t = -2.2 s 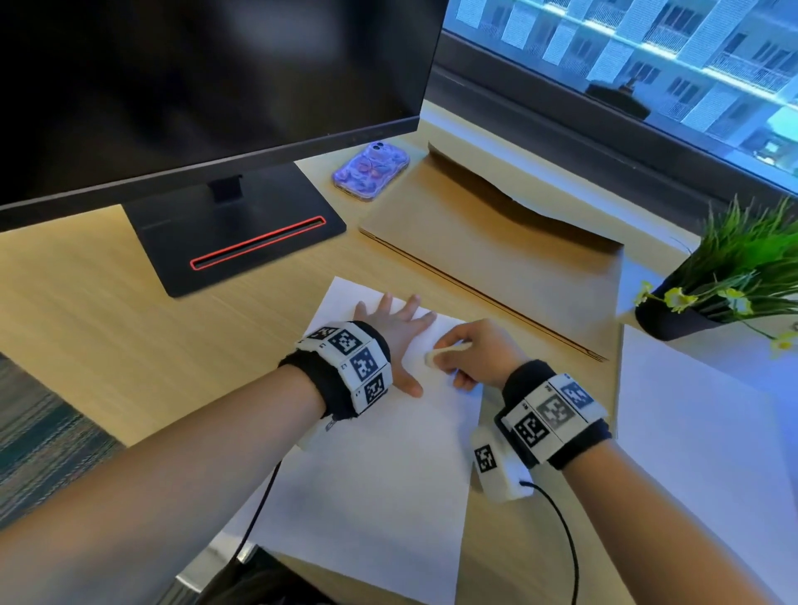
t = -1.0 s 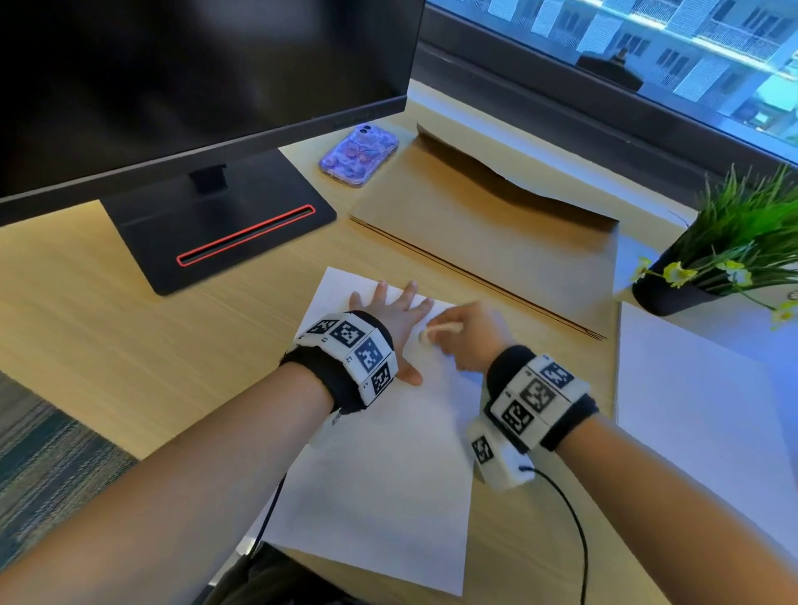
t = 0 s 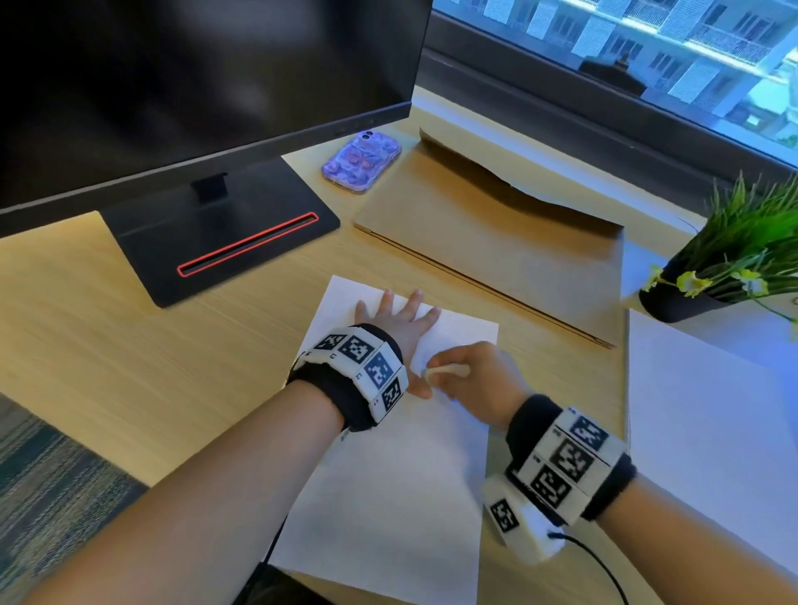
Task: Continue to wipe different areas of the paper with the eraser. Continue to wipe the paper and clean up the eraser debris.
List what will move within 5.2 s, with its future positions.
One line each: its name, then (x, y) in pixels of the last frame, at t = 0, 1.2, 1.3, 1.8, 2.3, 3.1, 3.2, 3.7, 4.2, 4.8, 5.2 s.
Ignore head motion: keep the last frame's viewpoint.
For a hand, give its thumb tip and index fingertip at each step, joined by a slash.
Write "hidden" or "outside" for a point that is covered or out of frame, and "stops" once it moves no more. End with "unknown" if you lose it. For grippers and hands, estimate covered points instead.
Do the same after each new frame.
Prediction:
white eraser: (445, 372) (449, 345) (453, 336) (454, 350) (457, 364) (444, 367) (448, 342) (489, 344) (495, 334) (501, 310) (452, 309)
single white paper sheet: (394, 443) (391, 444) (390, 444) (390, 445) (391, 446) (389, 447) (386, 444) (383, 431) (376, 419) stops
left hand: (425, 395)/(435, 305) (426, 396)/(441, 305) (430, 398)/(447, 310) (437, 404)/(451, 312) (436, 406)/(449, 312) (435, 403)/(440, 303) (435, 404)/(440, 303) (427, 352)/(431, 300) (362, 332)/(418, 297) (349, 316)/(415, 296) (364, 335)/(413, 291)
right hand: (428, 370)/(421, 370) (441, 339)/(439, 335) (444, 331)/(444, 323) (444, 343)/(441, 337) (442, 363)/(440, 357) (430, 365)/(431, 363) (435, 339)/(438, 332) (495, 342)/(477, 341) (501, 336)/(479, 334) (512, 309)/(493, 311) (463, 308)/(438, 313)

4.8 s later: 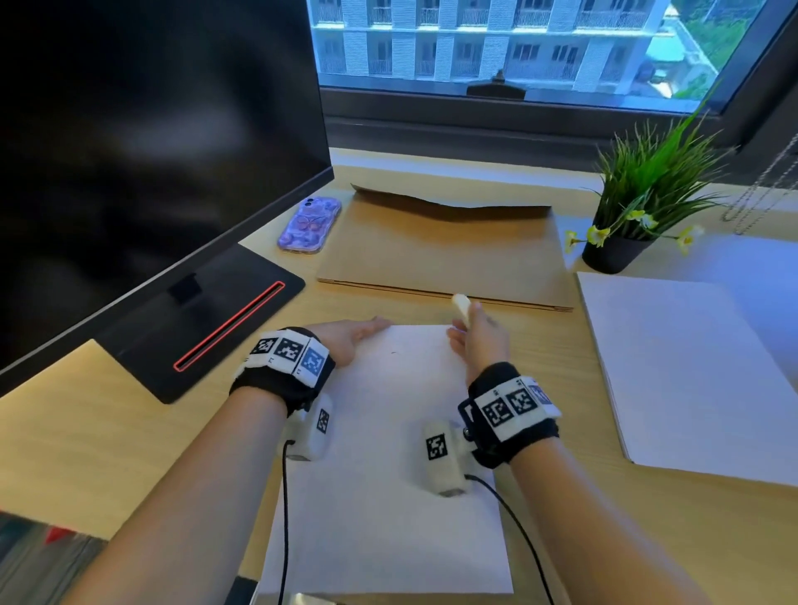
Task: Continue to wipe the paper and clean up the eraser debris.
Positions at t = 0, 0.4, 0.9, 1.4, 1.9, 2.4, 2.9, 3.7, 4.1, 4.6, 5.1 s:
white eraser: (463, 309) (420, 322) (460, 332) (473, 329) (461, 351) (458, 349) (453, 373) (455, 354) (458, 341) (447, 368) (448, 353)
left hand: (334, 358)/(388, 322) (352, 370)/(384, 319) (363, 379)/(386, 322) (370, 373)/(389, 328) (442, 397)/(453, 328) (442, 397)/(452, 326) (441, 400)/(452, 327) (440, 399)/(449, 326) stops
right hand: (470, 306)/(457, 313) (428, 318)/(410, 330) (471, 330)/(455, 336) (482, 319)/(468, 330) (451, 351)/(455, 340) (449, 345)/(450, 338) (439, 368)/(442, 364) (441, 352)/(446, 350) (449, 338)/(449, 338) (438, 362)/(436, 361) (437, 352)/(436, 346)

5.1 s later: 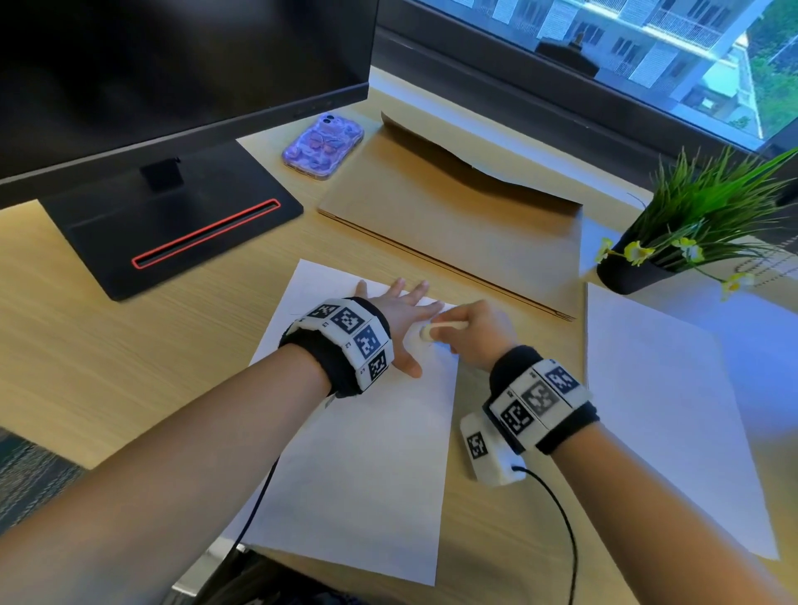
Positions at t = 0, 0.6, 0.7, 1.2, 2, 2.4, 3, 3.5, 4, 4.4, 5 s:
white eraser: (438, 329) (432, 345) (446, 325) (437, 350) (453, 329) (456, 329) (454, 338) (457, 341) (441, 357) (443, 345) (442, 303)
left hand: (418, 376)/(443, 299) (417, 376)/(439, 299) (418, 376)/(440, 298) (414, 377)/(440, 299) (428, 381)/(441, 299) (428, 381)/(441, 299) (428, 380)/(441, 298) (427, 382)/(441, 299) (427, 385)/(443, 301) (424, 383)/(442, 298) (415, 369)/(420, 292)
right hand: (427, 326)/(427, 318) (419, 338)/(420, 335) (436, 318)/(438, 313) (430, 344)/(427, 338) (444, 325)/(445, 316) (448, 324)/(449, 313) (444, 335)/(442, 326) (451, 337)/(447, 328) (431, 355)/(428, 350) (434, 343)/(431, 343) (437, 297)/(435, 293)

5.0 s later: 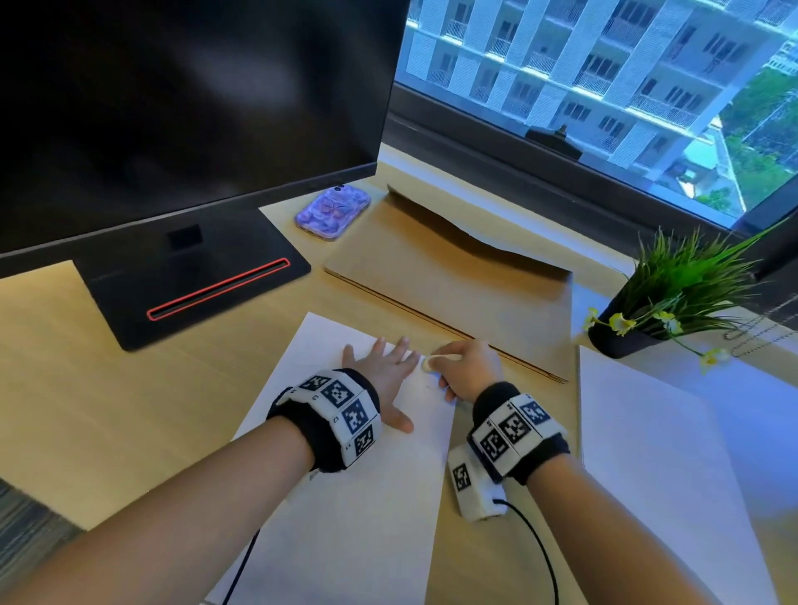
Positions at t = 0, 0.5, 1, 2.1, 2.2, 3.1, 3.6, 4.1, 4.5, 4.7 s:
white eraser: (438, 362) (428, 369) (429, 364) (415, 375) (424, 376) (441, 360) (427, 393) (434, 381) (438, 365) (437, 380)
left hand: (410, 429)/(417, 350) (412, 430)/(412, 346) (405, 404)/(418, 348) (403, 424)/(413, 343) (402, 424)/(415, 346) (417, 419)/(422, 353) stops
right hand: (433, 356)/(431, 351) (423, 364)/(421, 359) (426, 357)/(423, 355) (413, 371)/(408, 366) (421, 371)/(416, 367) (437, 355)/(437, 350) (419, 386)/(415, 381) (429, 371)/(429, 368) (436, 359)/(435, 352) (430, 376)/(430, 368)

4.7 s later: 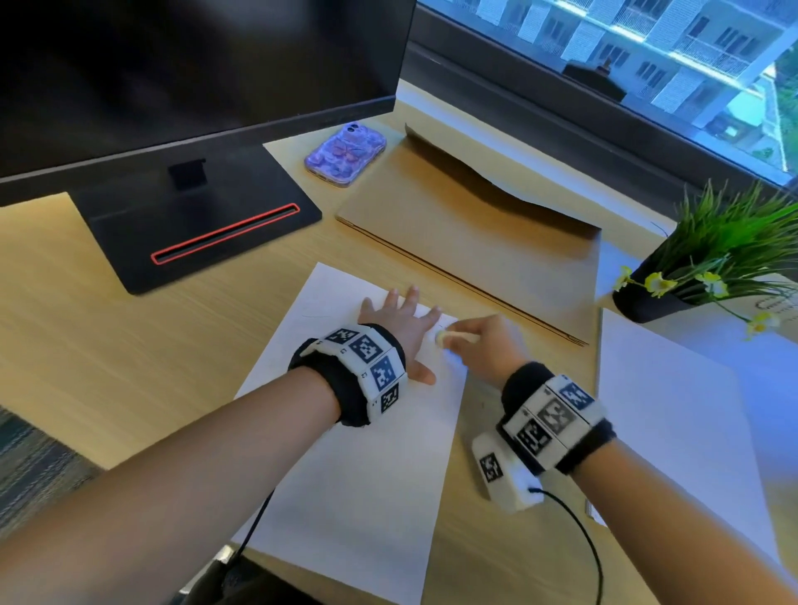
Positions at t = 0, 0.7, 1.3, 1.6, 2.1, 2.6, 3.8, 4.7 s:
white eraser: (451, 337) (461, 318) (457, 353) (464, 339) (494, 336) (511, 330) (486, 316) (507, 341)
single white paper sheet: (360, 428) (360, 428) (363, 428) (361, 426) (351, 419) (348, 411) stops
left hand: (430, 379)/(438, 305) (428, 378)/(439, 305) (428, 378)/(438, 304) (429, 381)/(440, 306) (390, 356)/(428, 284) (373, 337)/(420, 281) (374, 340)/(415, 276) (392, 353)/(421, 295)
right hand: (445, 332)/(445, 325) (456, 309)/(456, 301) (447, 347)/(445, 340) (459, 334)/(453, 327) (500, 334)/(476, 327) (515, 336)/(495, 327) (491, 318)/(473, 318) (505, 340)/(502, 332)

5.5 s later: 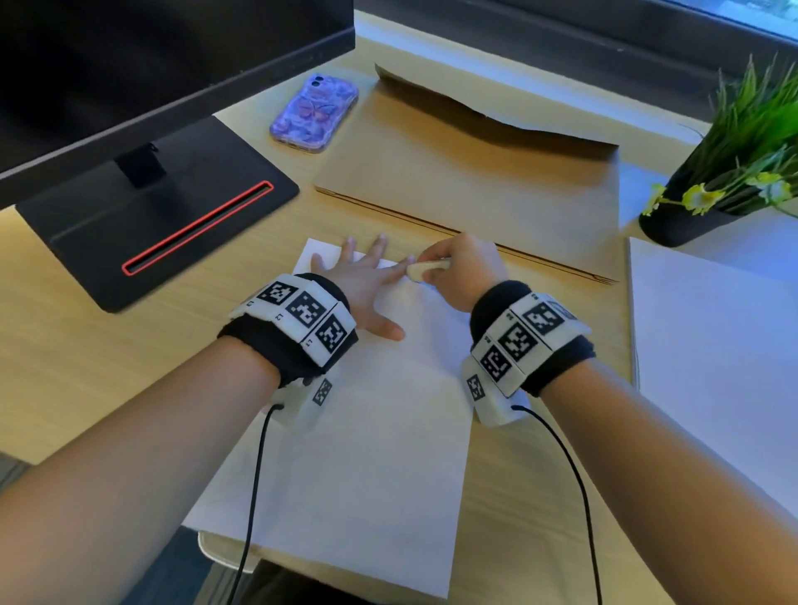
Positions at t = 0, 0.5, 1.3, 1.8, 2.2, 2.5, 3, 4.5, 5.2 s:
white eraser: (424, 269) (418, 290) (424, 295) (416, 289) (434, 304) (422, 283) (479, 285) (409, 270) (413, 273)
left hand: (402, 338)/(412, 257) (403, 339)/(410, 254) (401, 340)/(408, 255) (402, 340)/(411, 253) (400, 341)/(409, 255) (403, 339)/(409, 255) (401, 336)/(386, 246) (406, 338)/(380, 255) (405, 341)/(380, 256)
right hand: (429, 262)/(415, 254) (428, 287)/(411, 281) (433, 286)/(417, 276) (432, 289)/(404, 280) (447, 297)/(426, 297) (433, 282)/(411, 281) (473, 286)/(465, 277) (414, 261)/(408, 258) (421, 266)/(412, 267)

